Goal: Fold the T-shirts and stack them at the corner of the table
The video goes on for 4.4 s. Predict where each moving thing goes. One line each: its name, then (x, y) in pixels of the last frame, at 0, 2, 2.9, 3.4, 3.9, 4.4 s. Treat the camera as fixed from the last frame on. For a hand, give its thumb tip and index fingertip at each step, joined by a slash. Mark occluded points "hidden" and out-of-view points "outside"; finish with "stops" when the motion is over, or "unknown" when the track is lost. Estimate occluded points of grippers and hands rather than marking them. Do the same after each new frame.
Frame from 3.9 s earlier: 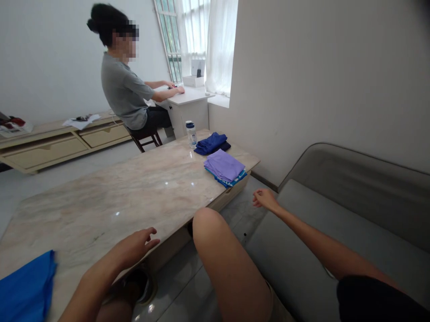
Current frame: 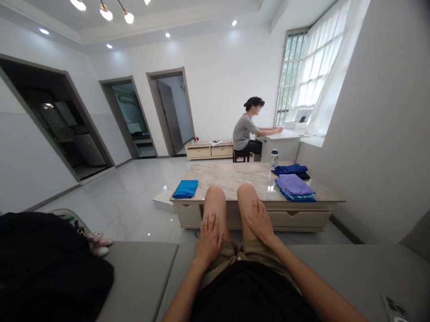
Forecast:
bright blue T-shirt: (186, 189) (194, 169) (227, 162) (236, 161) (233, 158) (250, 162)
left hand: (219, 232)/(218, 216) (191, 141)/(190, 142) (200, 123)/(200, 124) (211, 141)/(206, 145) (192, 142)/(190, 146) (245, 145)/(247, 144)
right hand: (247, 213)/(254, 198) (256, 213)/(266, 197) (261, 143)/(256, 139) (261, 130)/(264, 133) (271, 121)/(269, 137) (246, 110)/(244, 124)

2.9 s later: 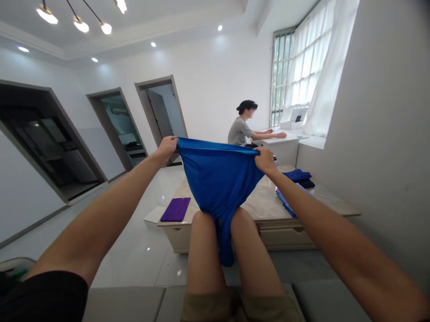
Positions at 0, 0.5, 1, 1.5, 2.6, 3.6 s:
bright blue T-shirt: (219, 179) (228, 174) (224, 169) (245, 177) (200, 178) (222, 196)
left hand: (181, 139)/(181, 140) (199, 157)/(193, 161) (177, 158)/(175, 163) (237, 160)/(240, 157) (205, 153)/(198, 154) (216, 186)/(214, 182)
right hand: (257, 156)/(251, 151) (256, 140)/(259, 142) (267, 130)/(266, 148) (234, 120)/(234, 136) unknown

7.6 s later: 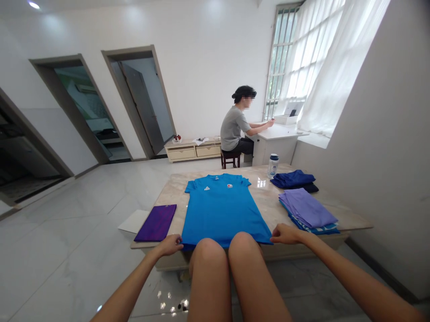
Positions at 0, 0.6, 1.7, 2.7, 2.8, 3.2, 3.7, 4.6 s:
bright blue T-shirt: (222, 210) (221, 211) (219, 189) (225, 208) (226, 210) (224, 214) stops
left hand: (180, 249)/(183, 245) (198, 224)/(196, 215) (202, 191)/(200, 187) (200, 229)/(195, 220) (199, 234)/(194, 224) (195, 238)/(191, 245) (203, 222)/(202, 213) (202, 229)/(200, 220)
right hand: (271, 240)/(277, 242) (244, 221)/(245, 211) (235, 187)/(238, 182) (249, 221)/(249, 212) (251, 225)/(250, 215) (262, 231)/(263, 233) (247, 216)/(247, 207) (249, 221)/(249, 212)

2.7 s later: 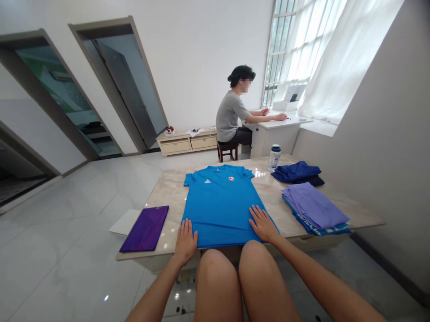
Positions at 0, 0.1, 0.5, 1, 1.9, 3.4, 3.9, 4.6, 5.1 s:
bright blue T-shirt: (223, 206) (224, 209) (221, 215) (223, 217) (222, 215) (224, 221) (222, 228) stops
left hand: (195, 231)/(190, 221) (195, 237)/(189, 226) (190, 245)/(186, 252) (198, 224)/(197, 214) (198, 232)/(196, 221) (202, 211)/(199, 203) (200, 233)/(197, 224) (205, 209)/(202, 201) (185, 212)/(180, 208)
right hand: (249, 220)/(249, 209) (251, 225)/(250, 213) (265, 232)/(265, 234) (247, 214)/(247, 204) (250, 221)/(249, 210) (241, 203)/(241, 195) (251, 225)/(249, 215) (238, 202)/(238, 194) (269, 201)/(270, 195)

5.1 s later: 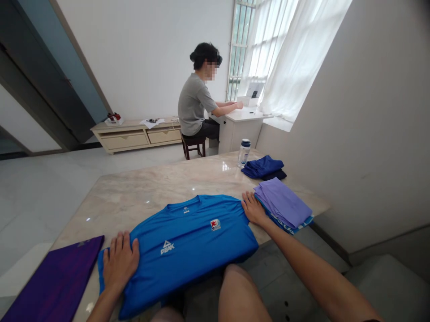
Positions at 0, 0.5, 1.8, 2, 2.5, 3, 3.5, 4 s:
bright blue T-shirt: (188, 243) (195, 248) (203, 233) (204, 232) (202, 233) (203, 232) (203, 232) hidden
left hand: (133, 240)/(126, 232) (113, 286)/(106, 291) unknown
right hand: (241, 201)/(241, 193) (249, 212)/(250, 211) (248, 210)/(249, 205) (249, 208)/(249, 204) (245, 209)/(245, 206) (245, 209)/(244, 206) (241, 199)/(246, 200) unknown

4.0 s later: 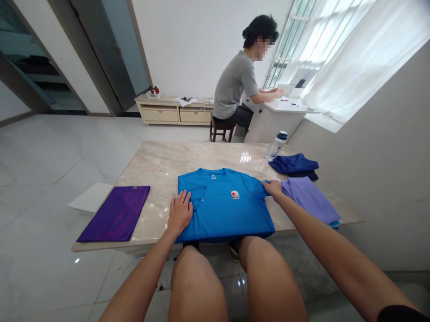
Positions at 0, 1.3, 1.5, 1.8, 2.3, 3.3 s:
bright blue T-shirt: hidden (214, 208) (214, 211) (215, 208) (216, 194) (216, 210)
left hand: (190, 203)/(192, 192) (181, 185)/(180, 179) (184, 179)/(179, 175) (185, 170)/(180, 169) (178, 159)/(175, 157) (171, 232)/(173, 229)

